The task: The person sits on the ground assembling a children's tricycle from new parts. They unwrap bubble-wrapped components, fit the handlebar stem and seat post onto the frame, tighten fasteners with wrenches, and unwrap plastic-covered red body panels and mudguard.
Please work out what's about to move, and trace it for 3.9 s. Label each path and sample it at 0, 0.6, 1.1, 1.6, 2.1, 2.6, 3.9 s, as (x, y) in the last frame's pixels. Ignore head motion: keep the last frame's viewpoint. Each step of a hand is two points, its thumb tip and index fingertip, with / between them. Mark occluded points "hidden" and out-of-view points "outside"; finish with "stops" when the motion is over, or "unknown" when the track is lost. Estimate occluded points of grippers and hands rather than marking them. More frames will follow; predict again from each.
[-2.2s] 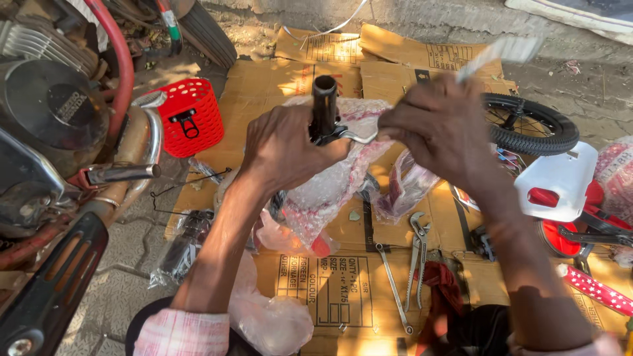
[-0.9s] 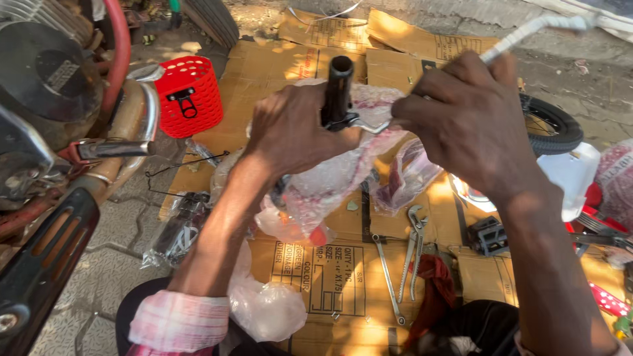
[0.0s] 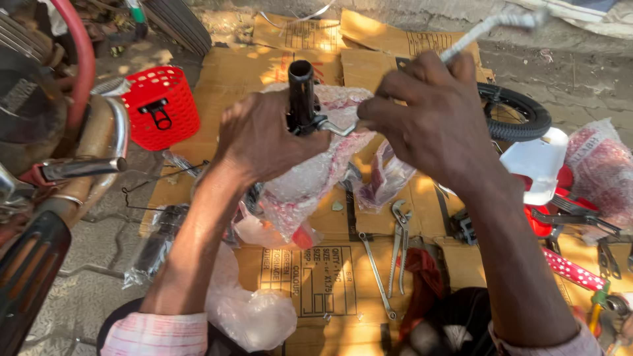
silver offset ring wrench: (425, 75) (373, 122) (363, 131) (363, 128) (371, 122) (380, 108) (424, 74)
bubble-wrapped seat with black post and red backrest: (307, 158) (295, 159) (294, 161) (293, 161) (296, 160) (290, 164) (307, 162)
right hand: (374, 134)/(375, 128) (348, 124)/(348, 120) (336, 126)/(335, 119) (334, 127)/(333, 118) (339, 126)/(338, 118) (339, 125)/(338, 118) (386, 130)/(379, 126)

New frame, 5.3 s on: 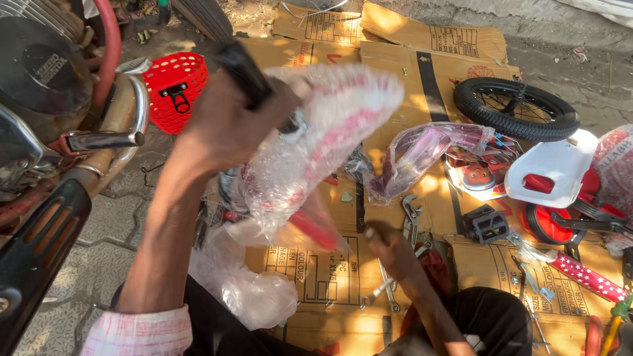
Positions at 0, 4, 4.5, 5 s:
bubble-wrapped seat with black post and red backrest: (302, 143) (307, 151) (319, 152) (335, 112)
left hand: (299, 88)/(276, 120) (297, 133)/(290, 123) (299, 130)/(303, 131) (321, 57)/(299, 28)

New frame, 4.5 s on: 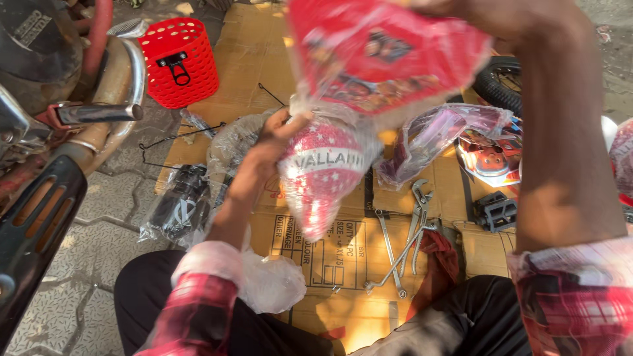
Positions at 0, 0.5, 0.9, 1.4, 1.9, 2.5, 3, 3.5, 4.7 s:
silver offset ring wrench: (401, 258) (401, 258) (400, 272) (468, 125) (457, 39) (441, 69) (430, 88) (383, 114) (435, 80)
bubble-wrapped seat with black post and red backrest: (331, 133) (362, 90) (349, 120) (348, 122) (341, 123) (345, 127) (322, 136) (322, 124) (326, 134)
left hand: (310, 109)/(313, 110) (353, 23)/outside (367, 96)/(355, 72) (381, 103)/(356, 66) (380, 86)/(362, 68) (371, 85)/(346, 87) (353, 94)/(321, 81) (345, 92)/(314, 75) (355, 92)/(325, 73)
right hand: (404, 9)/(413, 7) (362, 174)/(358, 167) (405, 276)/(393, 261) (452, 140)/(446, 131) (454, 60)/(429, 52) unknown

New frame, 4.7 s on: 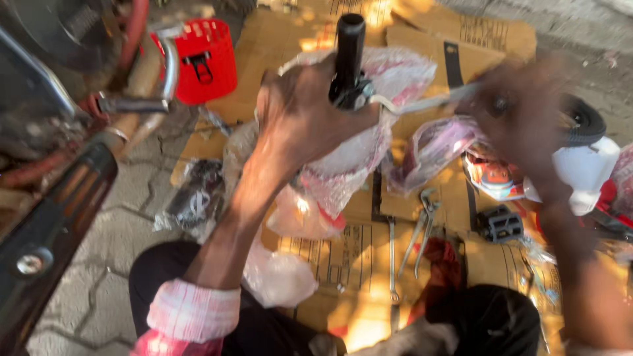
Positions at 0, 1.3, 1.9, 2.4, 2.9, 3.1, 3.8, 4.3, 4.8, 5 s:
silver offset ring wrench: (445, 99) (396, 132) (374, 131) (450, 50) (503, 63) (477, 58) (480, 62) (519, 55) (417, 126) (513, 80)
bubble-wrapped seat with black post and red backrest: (341, 143) (341, 138) (329, 132) (340, 129) (364, 132) (360, 122) (363, 126) (376, 128) (364, 127) (375, 131)
left hand: (371, 106)/(344, 87) (365, 109)/(336, 100) (342, 104)/(318, 94) (359, 98)/(331, 91) (397, 99)/(368, 95) (380, 94)/(355, 91) (385, 95)/(360, 88) (410, 100)/(388, 85) (393, 96)/(364, 90) (406, 99)/(379, 87)
right hand: (464, 112)/(479, 95) (395, 131)/(396, 149) (372, 117)/(380, 121) (436, 81)/(473, 61) (493, 95)/(525, 71) (450, 82)/(478, 70) (457, 82)/(493, 69) (508, 91)/(543, 67) (414, 124)/(411, 134) (495, 101)/(527, 84)

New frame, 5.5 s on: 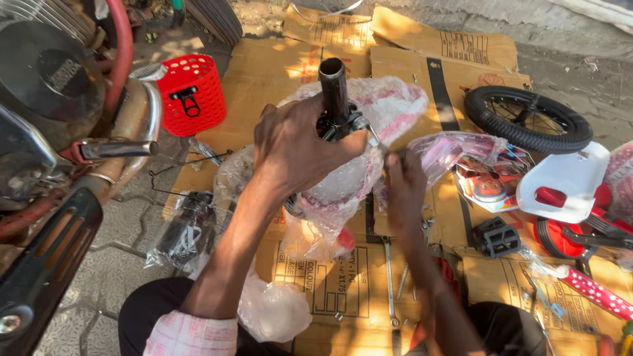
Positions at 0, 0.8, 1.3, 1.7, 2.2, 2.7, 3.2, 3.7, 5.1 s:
silver offset ring wrench: (388, 154) (441, 116) (481, 80) (426, 114) (484, 80) (397, 155) (464, 72) (421, 144) (388, 156)
bubble-wrapped seat with black post and red backrest: (341, 168) (339, 162) (356, 166) (335, 160) (357, 167) (348, 164) (346, 170) (339, 172) (339, 168)
left hand: (360, 136)/(333, 130) (361, 131)/(332, 124) (380, 138)/(360, 125) (353, 133)/(325, 133) (381, 140)/(352, 139) (364, 130)/(337, 122) (364, 136)/(336, 136) (367, 145)/(333, 130) (360, 136)/(329, 128)
right hand: (400, 146)/(401, 149) (427, 125)/(450, 112) (479, 115)/(510, 84) (418, 115)/(439, 105) (481, 115)/(510, 85) (394, 151)/(391, 156) (462, 108)/(491, 80) (422, 150)/(439, 138) (389, 149)/(390, 154)

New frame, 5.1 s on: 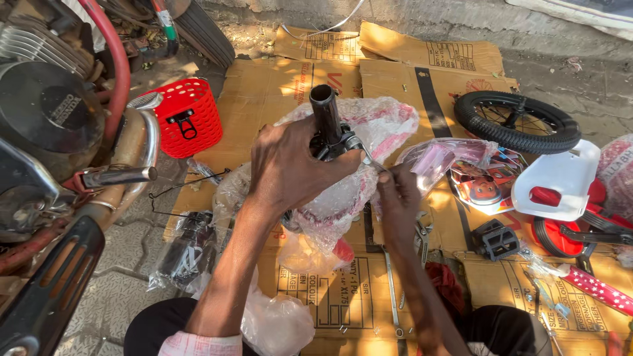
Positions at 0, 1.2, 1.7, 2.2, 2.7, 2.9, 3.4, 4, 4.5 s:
silver offset ring wrench: (381, 169) (458, 88) (391, 170) (446, 93) (398, 167) (468, 125) (391, 143) (445, 79) (391, 170)
bubble-wrapped seat with black post and red backrest: (334, 186) (344, 186) (337, 189) (338, 182) (343, 184) (348, 186) (324, 183) (342, 186) (330, 185)
left hand: (351, 155)/(322, 148) (367, 157)/(345, 151) (357, 157)/(329, 151) (356, 156)/(334, 153) (368, 159)/(337, 138) (368, 158)/(343, 146) (337, 159)/(316, 144) (364, 157)/(340, 151) (352, 162)/(321, 149)
right hand: (382, 163)/(383, 167) (465, 120)/(484, 85) (392, 178)/(393, 185) (433, 113)/(452, 82) (402, 177)/(403, 181) (455, 145)/(479, 127) (398, 145)/(408, 131) (457, 118)/(473, 83) (394, 176)/(399, 179)

